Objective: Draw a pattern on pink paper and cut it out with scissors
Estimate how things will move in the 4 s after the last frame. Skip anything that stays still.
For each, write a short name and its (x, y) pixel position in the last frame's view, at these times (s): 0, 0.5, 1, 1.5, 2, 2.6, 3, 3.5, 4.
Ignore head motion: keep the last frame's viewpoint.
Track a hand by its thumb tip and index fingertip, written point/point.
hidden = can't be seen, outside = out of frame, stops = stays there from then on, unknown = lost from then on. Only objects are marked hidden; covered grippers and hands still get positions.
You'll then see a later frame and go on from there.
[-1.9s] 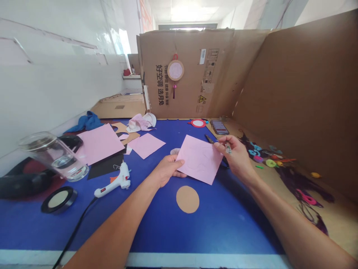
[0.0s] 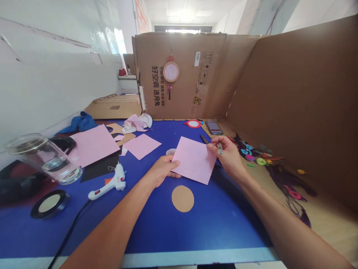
pink paper with drawn pattern: (194, 160) (194, 159) (194, 160) (194, 160) (194, 159) (181, 146) (173, 141) (176, 146) (179, 147)
clear green pen: (219, 148) (220, 148) (219, 148) (219, 148) (219, 148) (223, 144) (200, 164) (193, 167) (191, 166)
left hand: (184, 162)/(184, 162) (184, 161)/(184, 163) (184, 162)/(184, 162) (183, 163)/(184, 163) (182, 163)/(184, 162) (173, 153)/(174, 151) (165, 149)/(165, 146) (169, 153)/(170, 150) (171, 154)/(172, 151)
right hand: (208, 145)/(213, 143) (208, 144)/(214, 143) (206, 146)/(213, 143) (206, 146)/(213, 143) (207, 145)/(213, 143) (213, 143)/(219, 136) (201, 162)/(194, 160) (202, 164)/(195, 162) (201, 154)/(197, 150)

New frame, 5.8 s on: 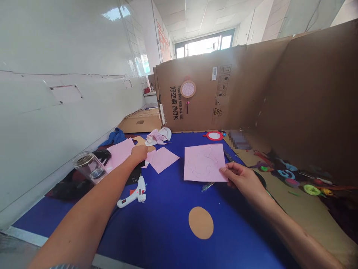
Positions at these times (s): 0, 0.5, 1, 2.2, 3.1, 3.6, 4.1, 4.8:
pink paper with drawn pattern: (205, 163) (205, 162) (206, 164) (206, 189) (206, 189) (206, 189) (199, 184) (199, 181)
brown cardboard sheet with two round holes: (143, 143) (144, 144) (136, 129) (224, 166) (212, 166) (178, 141) (163, 134) (172, 137)
left hand: (149, 155)/(147, 153) (138, 140)/(139, 139) (123, 111)/(125, 112) (193, 161)/(192, 154) (194, 169)/(196, 158) (172, 150)/(171, 139) (162, 146)/(160, 136) (168, 149)/(165, 141)
right hand: (218, 168)/(222, 173) (218, 167)/(222, 172) (218, 169)/(222, 173) (228, 162)/(221, 158) (225, 165)/(224, 162) (222, 169)/(220, 160) (221, 173)/(221, 168) (217, 180)/(216, 173)

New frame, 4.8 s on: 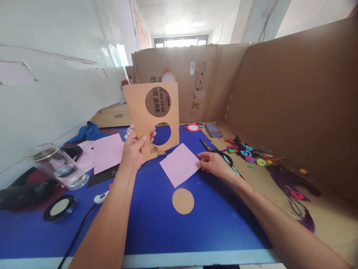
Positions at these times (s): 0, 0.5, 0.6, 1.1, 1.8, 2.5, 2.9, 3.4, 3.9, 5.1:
pink paper with drawn pattern: (181, 164) (189, 156) (192, 152) (195, 143) (198, 138) (205, 131) (208, 129) (208, 129) (208, 129) (205, 132)
brown cardboard sheet with two round holes: (154, 120) (151, 119) (147, 118) (144, 118) (146, 117) (151, 117) (157, 119) (162, 125) (158, 123) (136, 116)
left hand: (150, 136)/(147, 129) (148, 135)/(144, 127) (146, 134)/(142, 127) (146, 134)/(143, 126) (145, 134)/(142, 127) (149, 134)/(147, 128) (153, 136)/(150, 129) (160, 139)/(158, 130) (156, 137)/(153, 129) (141, 132)/(137, 125)
right hand: (197, 164)/(196, 158) (203, 153)/(206, 154) (206, 150)/(209, 151) (210, 144)/(213, 145) (213, 141)/(215, 143) (219, 136)/(222, 139) (221, 136)/(225, 138) (222, 136)/(225, 138) (221, 137)/(225, 138) (218, 137)/(223, 139)

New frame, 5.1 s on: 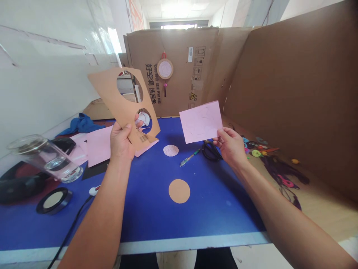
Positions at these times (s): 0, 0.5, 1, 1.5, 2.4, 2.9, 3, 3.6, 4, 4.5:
brown cardboard sheet with two round holes: (129, 106) (143, 109) (141, 109) (142, 109) (143, 109) (144, 110) (144, 110) (141, 109) (148, 109) (170, 133)
left hand: (135, 123)/(130, 116) (144, 125)/(141, 119) (143, 125)/(140, 119) (144, 125)/(140, 120) (145, 126)/(142, 120) (146, 126)/(142, 120) (146, 126)/(143, 120) (143, 126)/(140, 119) (149, 127)/(146, 120) (162, 143)/(161, 132)

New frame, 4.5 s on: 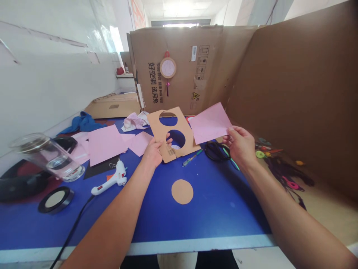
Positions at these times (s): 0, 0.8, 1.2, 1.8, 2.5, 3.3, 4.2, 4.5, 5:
pink paper with drawn pattern: (211, 124) (208, 125) (207, 124) (205, 126) (205, 127) stops
brown cardboard sheet with two round holes: (172, 132) (176, 141) stops
left hand: (165, 142)/(163, 131) (170, 135)/(172, 140) (176, 154)/(178, 151) (157, 158)/(159, 163) (172, 158)/(177, 158) (174, 164)/(179, 163) (174, 166)/(179, 164) stops
right hand: (225, 129)/(230, 129) (222, 130)/(227, 130) (222, 129)/(226, 130) (220, 130)/(224, 131) (219, 131)/(223, 131) (218, 132)/(222, 132) stops

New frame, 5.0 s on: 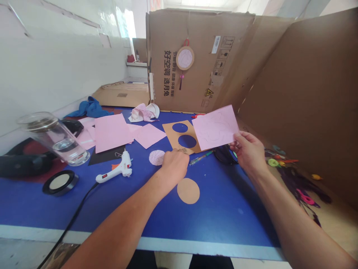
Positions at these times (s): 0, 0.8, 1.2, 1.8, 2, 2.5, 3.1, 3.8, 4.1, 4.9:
pink paper with drawn pattern: (216, 128) (216, 127) (217, 127) (216, 127) (217, 127) (234, 119) (247, 114) (237, 117) (236, 117) (234, 118)
left hand: (181, 163)/(185, 163) (181, 163)/(185, 162) (180, 164)/(185, 162) (181, 164)/(184, 163) (181, 164)/(184, 163) (181, 163)/(184, 162) (179, 161)/(183, 158) (181, 159)/(184, 155) (182, 159)/(185, 157) (180, 158)/(185, 150)
right hand: (232, 134)/(235, 134) (232, 134)/(236, 134) (232, 134)/(235, 134) (232, 134)/(235, 134) (232, 133)/(236, 134) (249, 132)/(255, 129) (262, 130)/(269, 128) (254, 128)/(260, 128) (251, 127)/(257, 128) (250, 129)/(255, 128)

